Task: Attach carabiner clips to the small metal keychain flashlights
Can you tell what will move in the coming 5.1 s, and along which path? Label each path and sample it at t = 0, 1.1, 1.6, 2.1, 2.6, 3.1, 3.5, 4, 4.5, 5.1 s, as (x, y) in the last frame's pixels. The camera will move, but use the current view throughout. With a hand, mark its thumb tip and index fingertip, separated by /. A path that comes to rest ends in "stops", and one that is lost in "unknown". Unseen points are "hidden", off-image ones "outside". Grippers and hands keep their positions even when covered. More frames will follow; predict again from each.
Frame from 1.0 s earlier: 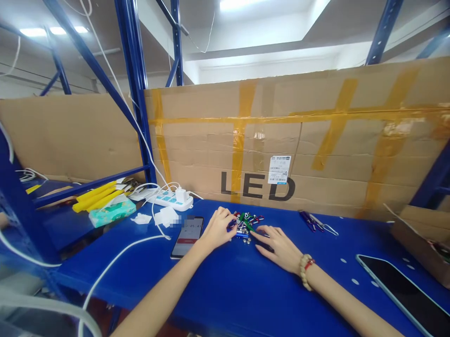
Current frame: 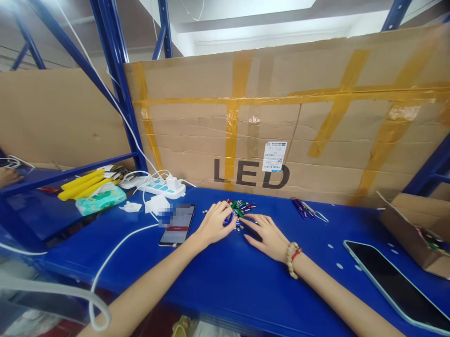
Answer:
blue metal keychain flashlight: (229, 218) (235, 225) (230, 218) (231, 218) (236, 223) (240, 225) (240, 226) (241, 228) (234, 217) (232, 221)
left hand: (235, 216)/(232, 219) (242, 223)/(241, 228) (238, 217)/(235, 221) (237, 218)/(233, 219) (243, 227)/(238, 227) (247, 228)/(244, 230) (246, 227)/(244, 228) (246, 231)/(245, 230) (236, 216)/(236, 214) (237, 222)/(236, 222)
right hand: (246, 234)/(239, 221) (246, 234)/(242, 229) (236, 234)/(238, 232) (241, 235)/(240, 234) (248, 224)/(248, 224) (252, 227)/(244, 223) (251, 228)/(245, 226) (246, 232)/(245, 233) (254, 223)/(250, 223) (243, 237)/(238, 232)

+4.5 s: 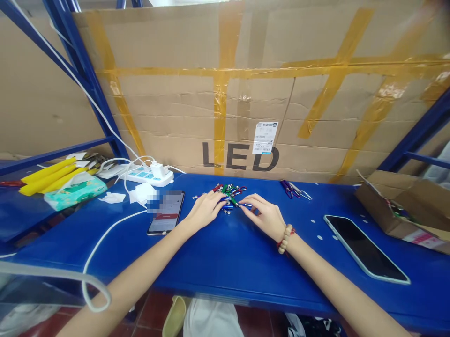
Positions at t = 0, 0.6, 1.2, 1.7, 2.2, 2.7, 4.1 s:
blue metal keychain flashlight: (224, 202) (222, 206) (224, 207) (222, 205) (225, 205) (224, 205) (233, 223)
left hand: (226, 201)/(226, 199) (227, 206)/(226, 207) (226, 209)/(229, 205) (227, 206)/(229, 204) (229, 208)/(230, 201) (227, 208)/(229, 202) (236, 223)/(239, 226)
right hand: (243, 207)/(239, 206) (233, 220)/(229, 216) (234, 215)/(234, 219) (233, 221)/(227, 215) (233, 221)/(227, 218) (233, 218)/(231, 219) (234, 224)/(235, 226)

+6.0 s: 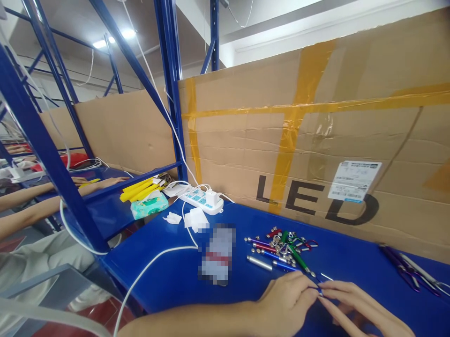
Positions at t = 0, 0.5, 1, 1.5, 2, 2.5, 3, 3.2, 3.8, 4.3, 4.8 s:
blue metal keychain flashlight: (316, 289) (272, 241) (264, 243) (296, 279) (305, 292) (297, 276) (297, 276) (293, 268) (294, 265) (303, 280) (300, 280)
left hand: (314, 291)/(324, 299) (273, 238)/(278, 245) (271, 239)/(275, 240) (306, 279)/(309, 299) (308, 278)/(311, 311) (308, 280)/(316, 272) (305, 263)/(311, 276) (298, 260)/(308, 273) (299, 268)/(312, 266) (309, 281)/(319, 285) (307, 281)/(315, 283)

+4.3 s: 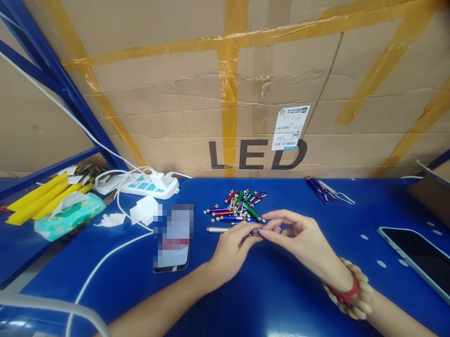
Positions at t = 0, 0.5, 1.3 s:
blue metal keychain flashlight: (253, 233) (251, 234) (212, 202)
left hand: (257, 233)/(266, 231) (256, 233)/(263, 231) (215, 208)/(215, 207)
right hand: (260, 230)/(259, 218) (259, 231)/(259, 230) (262, 223)/(259, 221)

